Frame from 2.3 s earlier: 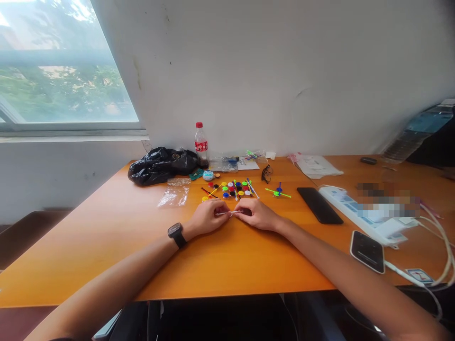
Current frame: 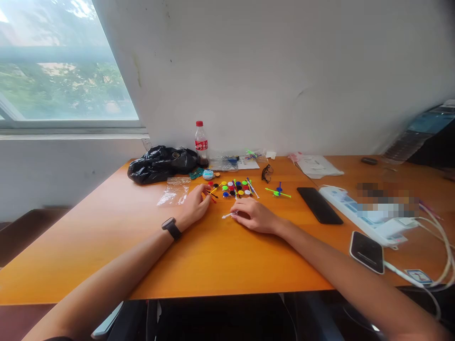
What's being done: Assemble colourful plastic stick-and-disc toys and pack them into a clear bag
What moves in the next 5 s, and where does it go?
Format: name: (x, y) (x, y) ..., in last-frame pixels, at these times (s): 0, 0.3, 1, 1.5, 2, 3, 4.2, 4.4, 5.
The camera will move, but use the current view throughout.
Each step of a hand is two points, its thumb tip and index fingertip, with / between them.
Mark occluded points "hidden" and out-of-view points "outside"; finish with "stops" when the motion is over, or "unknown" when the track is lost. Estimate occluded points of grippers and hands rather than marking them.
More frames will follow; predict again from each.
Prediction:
white stick-and-disc toy: (232, 214) (246, 210) (271, 193) hidden hidden hidden hidden hidden hidden
left hand: (209, 195)/(211, 191) (213, 199)/(215, 198) (229, 216)/(235, 208) (217, 203)/(220, 193) (212, 198)/(215, 194) (217, 201)/(218, 199) (210, 194)/(209, 192) (211, 194)/(210, 191) (211, 194)/(211, 197)
right hand: (234, 215)/(232, 217) (247, 212)/(252, 214) (270, 194)/(272, 196) (264, 188)/(268, 190) (258, 192)/(262, 193) (253, 197)/(258, 200) (251, 200)/(256, 203) stops

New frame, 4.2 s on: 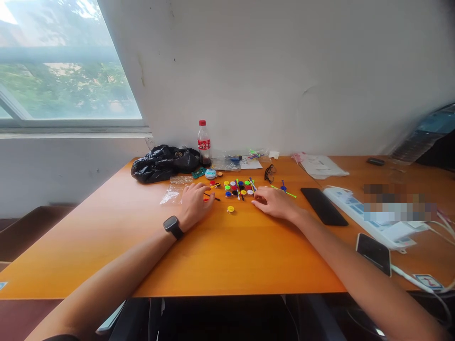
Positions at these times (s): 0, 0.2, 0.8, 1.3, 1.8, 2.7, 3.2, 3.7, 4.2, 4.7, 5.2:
yellow plastic stick: (215, 186) (214, 185) (213, 187) (208, 186) (230, 200) (230, 203) (231, 205) (231, 207) (233, 207) stops
left hand: (213, 193)/(212, 192) (213, 194)/(213, 191) (214, 194)/(213, 196) (207, 186)/(207, 191) (224, 202)/(227, 204) (225, 204)/(226, 206) (226, 207)/(231, 205) (226, 208)/(233, 207) (228, 212)/(231, 212) stops
right hand: (254, 200)/(259, 203) (254, 200)/(258, 203) (253, 201)/(259, 204) (253, 201)/(258, 204) (243, 208)/(238, 201) (243, 203)/(235, 201) (242, 208)/(233, 206) (241, 209)/(233, 207) (240, 209)/(234, 210) stops

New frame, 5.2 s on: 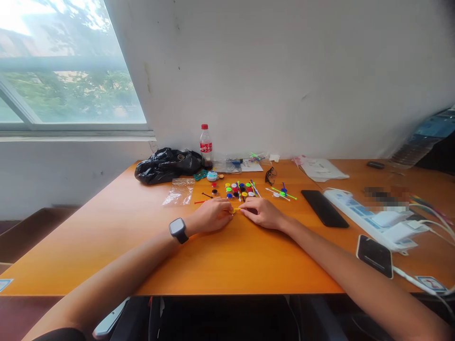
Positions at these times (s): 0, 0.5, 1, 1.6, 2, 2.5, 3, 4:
black plastic stick: (206, 194) (206, 194) (206, 194) (206, 194) hidden hidden hidden (217, 194)
left hand: (230, 216)/(232, 215) (231, 216)/(232, 215) (227, 203)/(231, 195) (232, 213)/(235, 210) (220, 194)/(223, 188) (215, 192)/(216, 189) (215, 195)/(216, 189) (215, 197)/(214, 199)
right hand: (240, 210)/(238, 213) (241, 210)/(239, 212) (244, 197)/(238, 194) (247, 193)/(240, 196) (250, 187)/(265, 210) (253, 183)/(261, 205) (252, 186)/(253, 204) (245, 199)/(248, 210)

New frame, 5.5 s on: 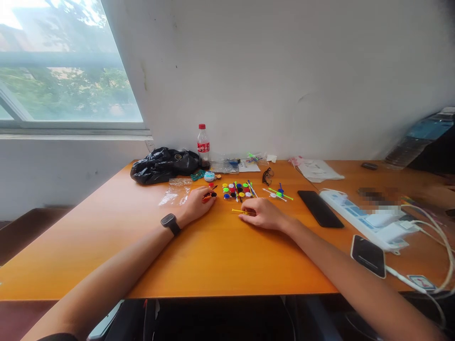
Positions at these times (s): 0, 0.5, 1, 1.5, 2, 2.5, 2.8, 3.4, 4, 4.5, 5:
yellow plastic disc: (245, 212) (274, 194) (276, 195) (278, 198) (281, 200) stops
yellow plastic stick: (243, 211) (273, 193) (277, 195) (283, 199) stops
black plastic disc: (213, 194) (211, 192) (211, 187) (232, 216) stops
black plastic stick: (213, 189) (209, 190) (210, 180) (232, 210) (230, 212) (230, 209) (225, 210) (229, 212) (234, 215) stops
left hand: (214, 197)/(216, 196) (212, 195)/(214, 194) (214, 189)/(215, 187) (233, 220)/(236, 220) (234, 217)/(236, 220) (231, 218)/(235, 217) (227, 212)/(233, 210) (232, 215)/(234, 216) (234, 222)/(236, 222) (233, 222)/(236, 224) (232, 222)/(238, 207)
right hand: (242, 214)/(249, 215) (272, 193)/(279, 194) (254, 194)/(262, 198) (246, 199)/(254, 204) (232, 219)/(234, 220) (232, 219)/(235, 220) (233, 217)/(234, 213) (238, 214)/(242, 215) (240, 218)/(241, 218) (239, 218)/(242, 217) (243, 193)/(246, 203)

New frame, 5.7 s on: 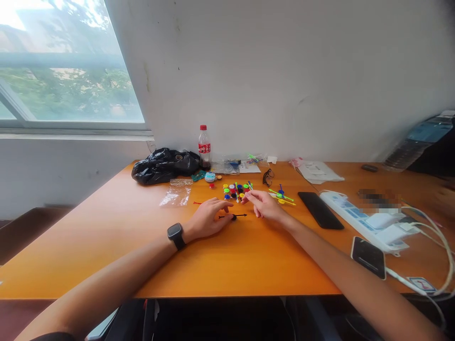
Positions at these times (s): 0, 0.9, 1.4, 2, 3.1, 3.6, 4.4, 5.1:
black plastic stick: (235, 216) (234, 218) (234, 218) (234, 218) (234, 218) (234, 218) (234, 218) (225, 216)
red plastic stick: (198, 203) (209, 198) hidden hidden hidden hidden hidden hidden
red plastic disc: (212, 185) (212, 185) (211, 186) hidden (214, 205) stops
left hand: (231, 216)/(234, 207) (209, 199)/(212, 189) (211, 200)/(217, 190) (213, 199)/(207, 204) (217, 205)/(208, 214) stops
right hand: (244, 194)/(242, 202) (246, 191)/(246, 206) (244, 195)/(244, 210) (244, 196)/(243, 208) (234, 237)/(224, 211) (234, 240)/(223, 212) (233, 241)/(222, 213) (233, 254)/(216, 231)

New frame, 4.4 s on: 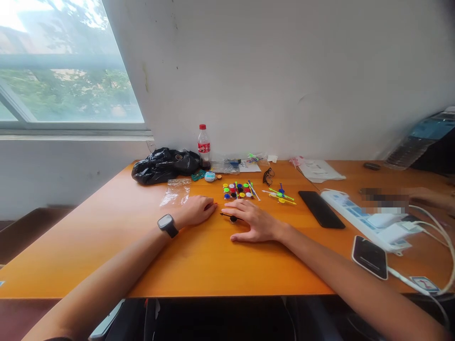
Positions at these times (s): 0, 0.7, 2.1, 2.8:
black plastic disc: (233, 218) hidden (281, 192) (282, 192)
black plastic stick: (232, 216) (225, 215) (278, 190) (281, 191)
red plastic disc: (215, 205) (215, 205) (215, 205) (217, 215)
left hand: (217, 205)/(208, 213) (216, 205)/(207, 213) (217, 205)/(206, 213) (217, 209)/(220, 211)
right hand: (233, 241)/(222, 213) (233, 254)/(216, 230) (275, 193)/(269, 191) (236, 225)/(224, 222)

